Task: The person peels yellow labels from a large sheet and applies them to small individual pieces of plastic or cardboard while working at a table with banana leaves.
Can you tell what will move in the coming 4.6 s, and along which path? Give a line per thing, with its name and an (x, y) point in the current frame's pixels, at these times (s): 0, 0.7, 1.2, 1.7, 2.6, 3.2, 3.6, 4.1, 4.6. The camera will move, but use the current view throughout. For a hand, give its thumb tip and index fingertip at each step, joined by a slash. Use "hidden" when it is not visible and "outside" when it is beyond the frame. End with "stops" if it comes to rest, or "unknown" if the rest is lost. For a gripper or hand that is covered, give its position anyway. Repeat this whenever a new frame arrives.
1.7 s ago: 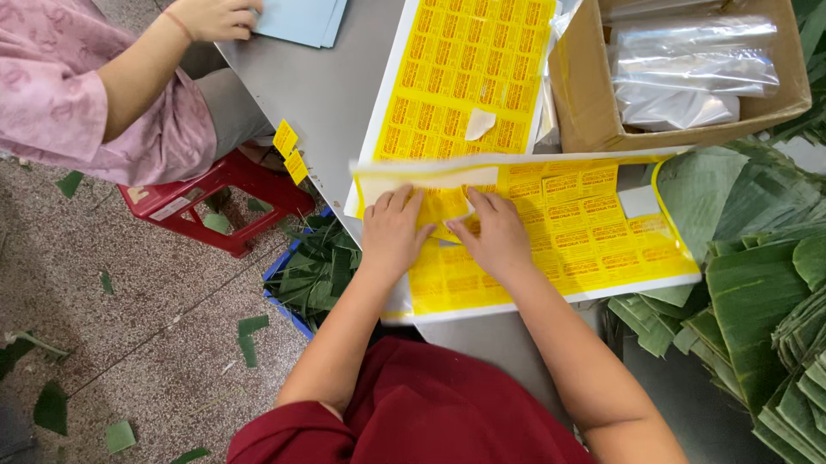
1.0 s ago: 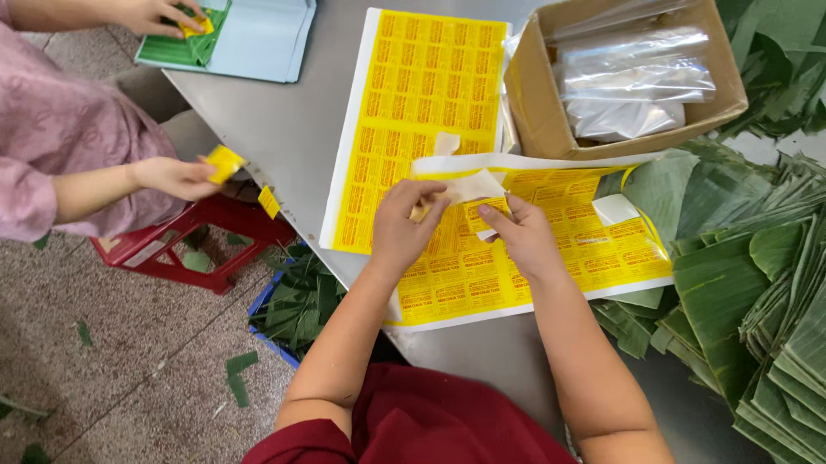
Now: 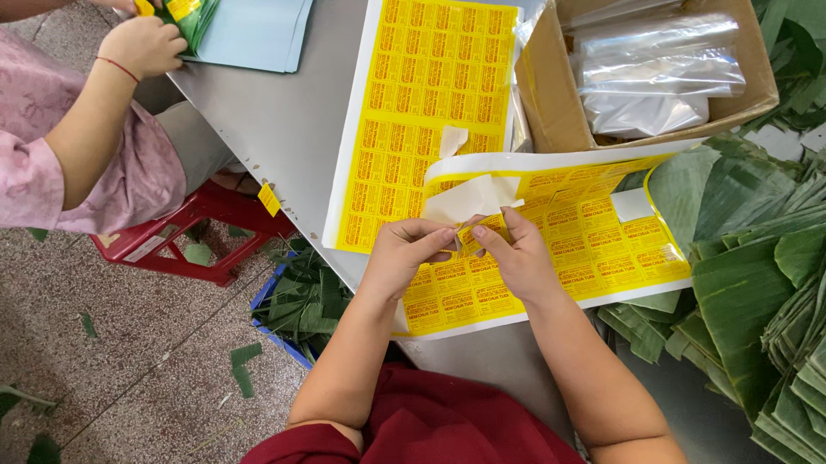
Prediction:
yellow label: (470, 237) (455, 228) (453, 235) (458, 243) (448, 243) (455, 237) (442, 235) (415, 258) (236, 173)
white backing paper piece: hidden hidden hidden hidden hidden hidden hidden (499, 233) (489, 218)
left hand: (447, 232)/(453, 234) (442, 236)/(438, 227) (465, 252)/(440, 201) (472, 261)/(454, 221) (464, 251)/(422, 235) (470, 257)/(464, 245) (458, 261)/(455, 250) (391, 273)/(381, 271) (237, 184)/(232, 180)
right hand: (479, 230)/(474, 219) (475, 241)/(476, 224) (481, 250)/(476, 248) (483, 258)/(484, 255) (482, 251)/(482, 236) (479, 252)/(477, 235) (472, 262)/(469, 246) (523, 219)/(518, 223) (508, 217)/(504, 218)

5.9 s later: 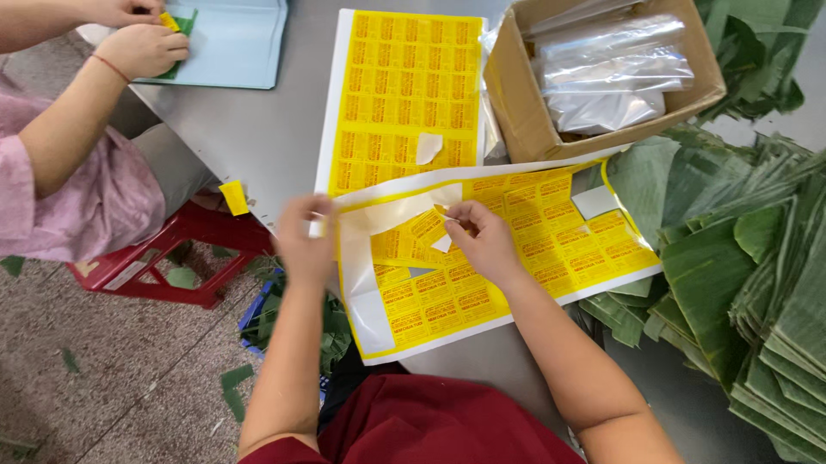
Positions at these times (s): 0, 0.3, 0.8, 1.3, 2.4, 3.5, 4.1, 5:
partly used yellow label sheet: (497, 251) (494, 266) (497, 259) (508, 254) (496, 256) (484, 253) (480, 255) (485, 270)
yellow label: (423, 232) (435, 244) (437, 216) (446, 214) (426, 226) (254, 184) (257, 211) (257, 211)
left hand: (329, 208)/(320, 205) (414, 226)/(416, 209) (429, 228)/(425, 215) (430, 223)/(426, 224) (410, 203)/(406, 201) (253, 187)/(248, 187) (318, 212)/(291, 192) (437, 251)/(433, 221)
right hand: (448, 226)/(449, 219) (458, 229)/(456, 223) (448, 232)/(451, 224) (440, 234)/(443, 222) (448, 248)/(452, 247) (444, 238)/(451, 223) (441, 234)/(444, 222) (450, 229)/(453, 216)

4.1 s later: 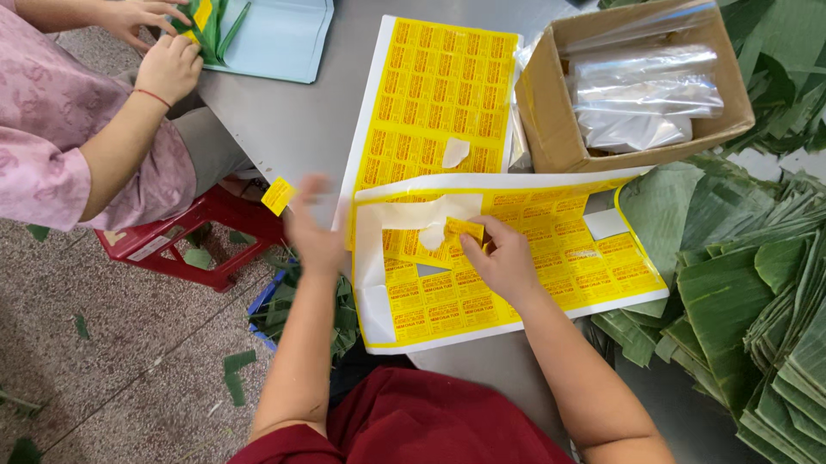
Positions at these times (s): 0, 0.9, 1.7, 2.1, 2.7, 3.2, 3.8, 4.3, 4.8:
partly used yellow label sheet: (501, 262) (508, 279) (494, 274) (498, 269) (489, 264) (464, 245) (493, 283) (522, 254) (550, 204)
yellow label: (465, 229) (469, 239) (487, 216) (476, 223) hidden hidden hidden (550, 241) (570, 204)
left hand: (344, 206)/(321, 185) (459, 254)/(458, 224) (373, 278)/(365, 259) (264, 271)/(261, 271) (194, 43)/(204, 49) (239, 42)/(235, 36) (416, 270)/(436, 234) (520, 227)/(529, 211) (539, 211)/(539, 213)
right hand: (464, 238)/(467, 227) (473, 234)/(476, 221) (483, 223)/(482, 212) (471, 225)/(477, 216) (448, 275)/(456, 264) (491, 270)/(497, 262) (549, 327)/(565, 323) (544, 255)/(555, 251) (548, 216)/(566, 199)

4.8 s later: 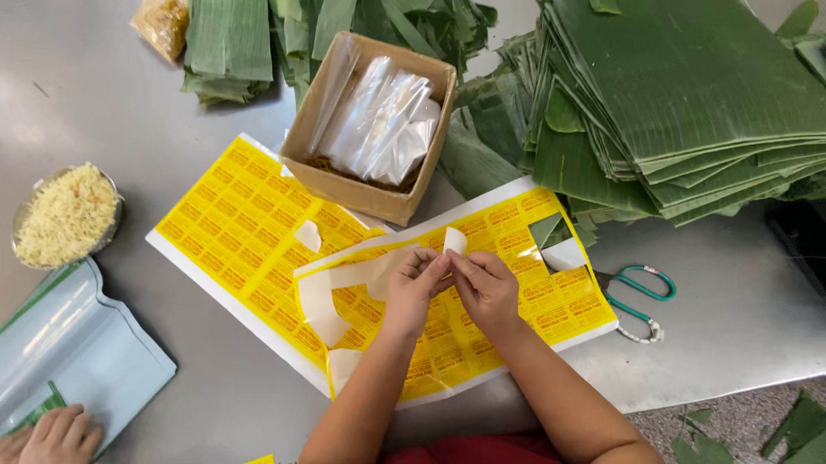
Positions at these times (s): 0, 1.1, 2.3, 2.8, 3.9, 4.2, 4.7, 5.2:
yellow label: (454, 242) (443, 264) (442, 252) (441, 253) outside outside outside outside
white backing paper piece: hidden hidden hidden hidden (721, 362) (654, 289) hidden hidden
left hand: (441, 264)/(442, 263) (458, 272)/(441, 251) (459, 273)/(455, 263) (458, 272)/(453, 266) outside outside (229, 452)/(218, 454) (435, 331)/(421, 290)
right hand: (453, 269)/(451, 251) (470, 273)/(466, 269) (466, 270)/(463, 254) (462, 272)/(461, 257) (680, 328)/(674, 350) (460, 288)/(454, 282) (431, 321)/(428, 294) (445, 301)/(437, 282)

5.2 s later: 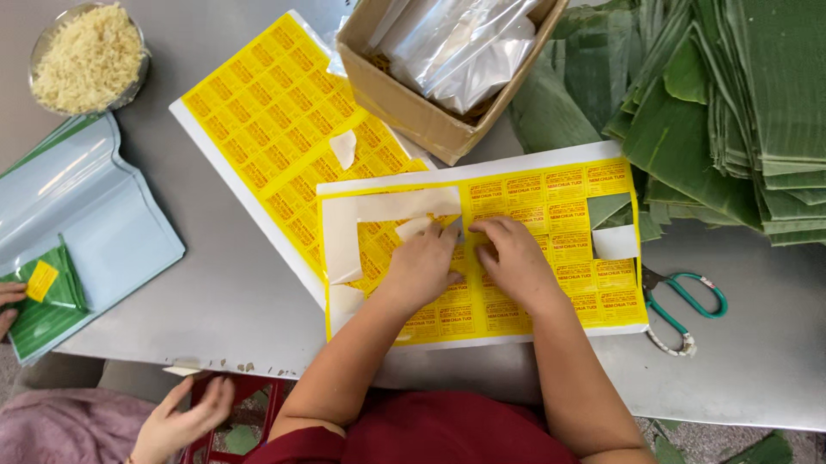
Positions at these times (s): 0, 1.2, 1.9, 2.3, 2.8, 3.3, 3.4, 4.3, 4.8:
partly used yellow label sheet: (471, 251) (487, 257) (470, 256) (479, 248) (475, 248) (496, 236) (499, 235) (499, 272) (498, 274)
yellow label: hidden (480, 234) (459, 251) (110, 353) (169, 367) (168, 377) stops
yellow label: hidden hidden hidden hidden hidden hidden hidden (479, 264) (469, 281)
left hand: (460, 281)/(453, 235) (474, 230)/(459, 219) (440, 260)/(433, 262) (138, 364)/(126, 364) (192, 372)/(168, 376) (362, 282)/(369, 239) (407, 270)/(393, 230) (463, 300)/(473, 275) (451, 292)/(452, 284)
right hand: (477, 251)/(472, 229) (486, 249)/(485, 233) (472, 261)/(475, 222) (448, 284)/(448, 247) (429, 301)/(438, 283) (498, 248)/(500, 231) (503, 248)/(507, 229) (479, 301)/(468, 283) (471, 312)/(463, 295)

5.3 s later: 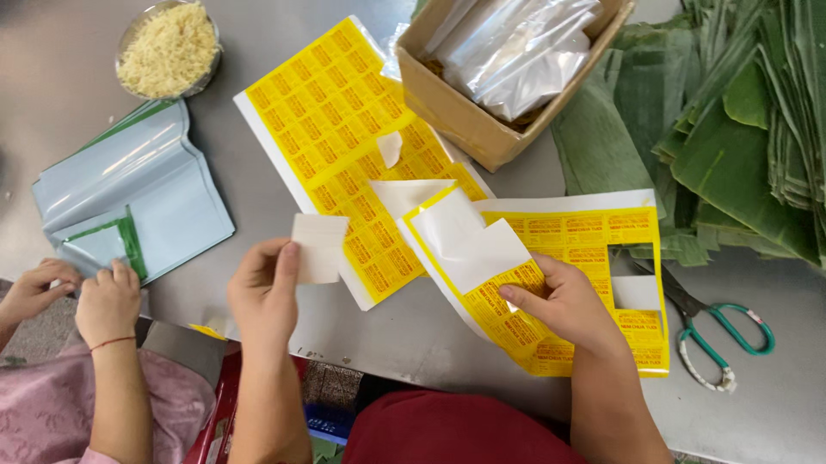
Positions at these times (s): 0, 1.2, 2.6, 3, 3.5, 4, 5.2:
partly used yellow label sheet: (529, 284) (484, 289) stops
yellow label: (318, 247) (276, 251) (280, 258) (319, 262) (245, 312) (198, 330) (209, 344)
black smartphone: hidden outside (767, 273) (792, 318) (792, 318) (792, 318) hidden
left hand: (290, 251)/(294, 248) (256, 265)/(269, 262) (258, 272)/(266, 270) (301, 273)/(297, 275) (229, 326)/(219, 332) (207, 341)/(209, 356) (251, 342)/(220, 324)
right hand: (505, 294)/(498, 267) outside (761, 282)/(820, 261) (475, 323)/(471, 303) (376, 308)/(365, 303) (377, 298)/(369, 292) (381, 298)/(376, 287)

